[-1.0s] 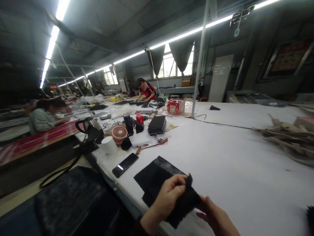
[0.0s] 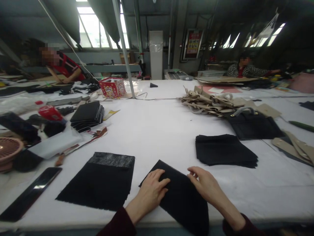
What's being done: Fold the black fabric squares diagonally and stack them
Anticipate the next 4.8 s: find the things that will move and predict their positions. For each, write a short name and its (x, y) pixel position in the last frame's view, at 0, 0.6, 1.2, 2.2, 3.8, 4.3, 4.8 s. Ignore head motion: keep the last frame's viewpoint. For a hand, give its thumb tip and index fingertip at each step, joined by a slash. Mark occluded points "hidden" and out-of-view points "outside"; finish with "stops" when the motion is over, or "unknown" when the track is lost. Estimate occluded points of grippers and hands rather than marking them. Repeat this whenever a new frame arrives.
black fabric square: (176, 195) (173, 192) (170, 186) (169, 185) (167, 171) (171, 184) (173, 184)
left hand: (164, 189)/(171, 181) (161, 175)/(166, 172) (159, 170)/(164, 162) (158, 170)/(163, 162) (164, 161)/(171, 155) (156, 162)/(166, 154) (157, 163)/(168, 155)
right hand: (191, 174)/(188, 171) (170, 166)/(168, 162) (168, 168)/(163, 164) (168, 168)/(163, 164) (168, 160)/(167, 159) (172, 161)/(168, 161) (173, 162)/(169, 161)

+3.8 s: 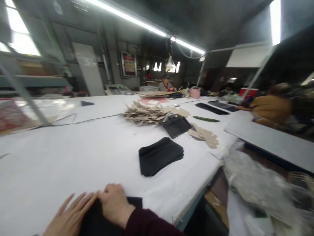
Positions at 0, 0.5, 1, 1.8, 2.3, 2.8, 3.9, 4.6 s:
black fabric square: (101, 220) outside outside outside outside stops
left hand: (95, 207)/(108, 190) (77, 221)/(96, 196) (79, 221)/(98, 196) (88, 219)/(103, 198) (93, 218)/(109, 199) (100, 218)/(116, 200) (114, 219)/(128, 201) (119, 221)/(134, 201)
right hand: (100, 202)/(100, 201) (106, 201)/(101, 203) (108, 201)/(102, 203) (115, 203)/(109, 205) (120, 205)/(114, 206) (127, 205)/(121, 206) (137, 207)/(131, 206) (141, 208)/(134, 207)

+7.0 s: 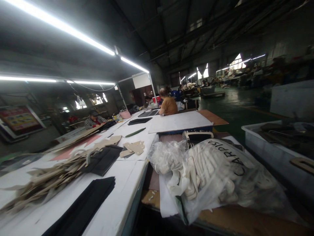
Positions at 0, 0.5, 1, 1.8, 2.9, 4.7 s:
black fabric square: hidden hidden outside (81, 214) (80, 211) (80, 211)

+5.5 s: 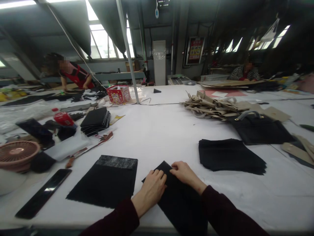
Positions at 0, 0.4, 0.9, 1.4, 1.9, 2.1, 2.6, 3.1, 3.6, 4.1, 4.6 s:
black fabric square: (177, 200) (170, 195) (170, 191) (169, 189) (168, 188) (167, 187) (167, 187) (167, 187) (169, 189) stops
left hand: (165, 186)/(166, 181) (163, 180)/(166, 177) (161, 172)/(165, 168) (160, 172)/(165, 164) (160, 171)/(165, 164) (160, 171)/(164, 163) (159, 169)/(159, 157) (157, 168)/(160, 157) (160, 171)/(162, 172) (159, 170)/(163, 169) (158, 172)/(165, 165)
right hand: (171, 171)/(172, 172) (170, 169)/(167, 167) stops

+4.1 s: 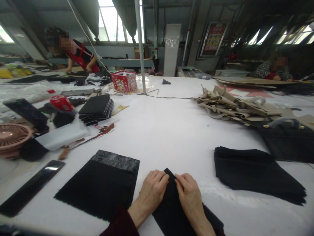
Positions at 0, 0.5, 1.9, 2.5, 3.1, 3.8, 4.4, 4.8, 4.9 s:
black fabric square: (176, 208) (176, 209) (174, 208) (175, 215) (180, 226) (182, 224) (185, 224) stops
left hand: (166, 181)/(170, 179) (164, 182)/(173, 174) (160, 179)/(167, 170) (159, 180)/(169, 170) (164, 185)/(175, 176) (170, 191)/(186, 186) (179, 200)/(194, 197) (185, 206)/(201, 202) (186, 207)/(201, 203)
right hand: (179, 179)/(175, 176) (178, 185)/(173, 177) (171, 177)/(166, 174) (178, 183)/(172, 176) (187, 193)/(180, 187) (195, 203)/(188, 196) (206, 215)/(198, 205) (212, 220)/(204, 210) (213, 222)/(205, 211)

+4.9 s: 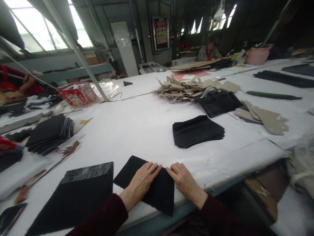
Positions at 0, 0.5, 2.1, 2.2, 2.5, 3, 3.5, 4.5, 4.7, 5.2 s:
black fabric square: (150, 184) (151, 184) (195, 159) (201, 131) (197, 129) (190, 129) (170, 136) stops
black fabric square: (77, 197) (77, 197) (77, 197) (77, 197) (77, 197) (77, 197) (81, 196) hidden hidden (121, 194)
left hand: (154, 175)/(163, 167) (154, 177)/(167, 167) (171, 149)/(172, 153) (184, 132)/(185, 134) (185, 125)/(185, 125) (171, 132)/(170, 128) (96, 189)/(98, 189) unknown
right hand: (171, 174)/(166, 170) (173, 176)/(167, 169) (194, 146)/(188, 145) (204, 124)/(199, 127) (199, 118)/(195, 118) (199, 118)/(196, 120) unknown

